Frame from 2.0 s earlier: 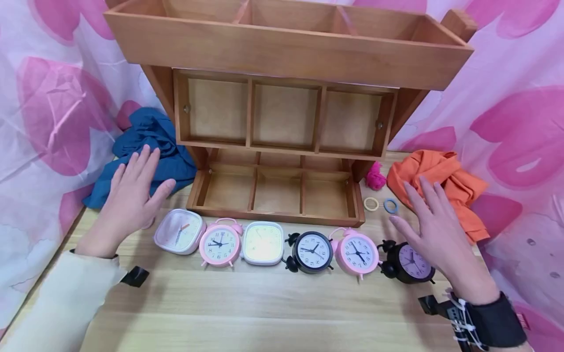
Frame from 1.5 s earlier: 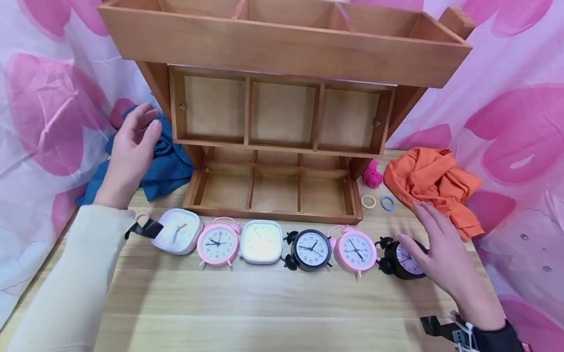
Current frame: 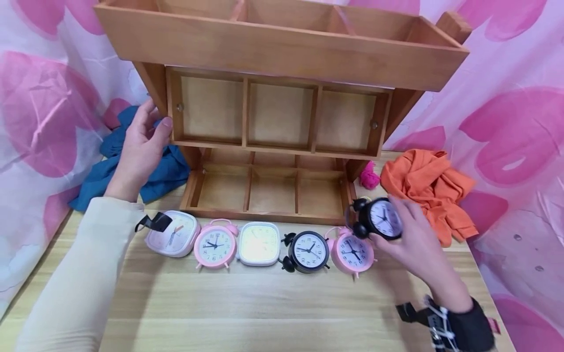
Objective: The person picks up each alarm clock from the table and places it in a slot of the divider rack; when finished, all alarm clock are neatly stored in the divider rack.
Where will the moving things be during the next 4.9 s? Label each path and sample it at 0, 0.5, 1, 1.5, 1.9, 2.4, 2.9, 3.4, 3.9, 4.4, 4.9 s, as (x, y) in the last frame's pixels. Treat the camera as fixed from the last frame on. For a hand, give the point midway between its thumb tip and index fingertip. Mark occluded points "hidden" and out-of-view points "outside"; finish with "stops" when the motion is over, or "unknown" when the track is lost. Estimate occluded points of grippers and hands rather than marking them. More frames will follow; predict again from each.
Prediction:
black twin-bell alarm clock: (382, 219) (334, 190) (323, 193) (326, 195) stops
pink twin-bell alarm clock: (353, 252) (353, 252) (353, 252) (353, 252) (353, 252) (351, 252) (351, 253) (364, 245) (325, 206) (279, 190) (272, 192)
right hand: (383, 217) (335, 188) (322, 190) (332, 194) (364, 216) (350, 254) (350, 254) (367, 248) (325, 208) (277, 190) (271, 196)

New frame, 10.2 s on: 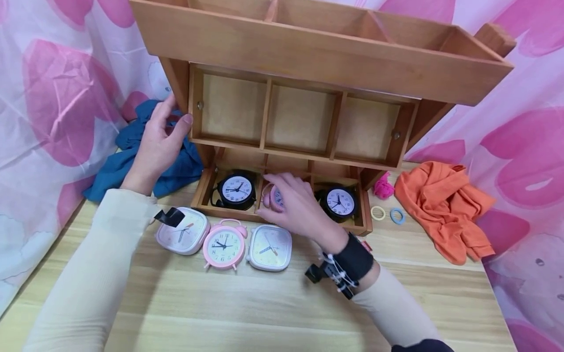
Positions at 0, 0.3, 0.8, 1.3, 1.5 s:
white square alarm clock: (270, 247) (270, 247) (268, 247) (278, 246) (321, 209)
right hand: (261, 196) (268, 233) (267, 251) (282, 243) (327, 210)

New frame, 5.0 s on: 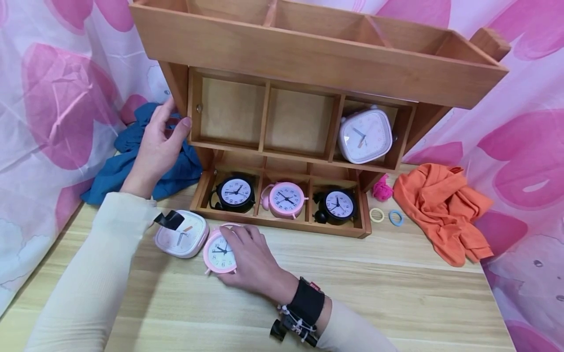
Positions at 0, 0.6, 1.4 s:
pink twin-bell alarm clock: (223, 252) (254, 203) (295, 126)
right hand: (217, 253) (249, 201) (289, 120)

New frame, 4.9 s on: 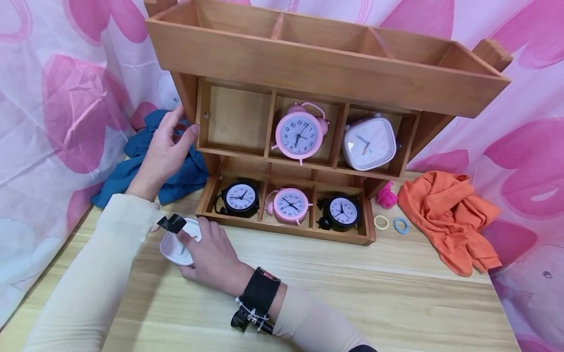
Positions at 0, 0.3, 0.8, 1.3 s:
white square alarm clock: (183, 242) (197, 242) (228, 199) (230, 132)
right hand: (177, 252) (191, 252) (221, 209) (226, 142)

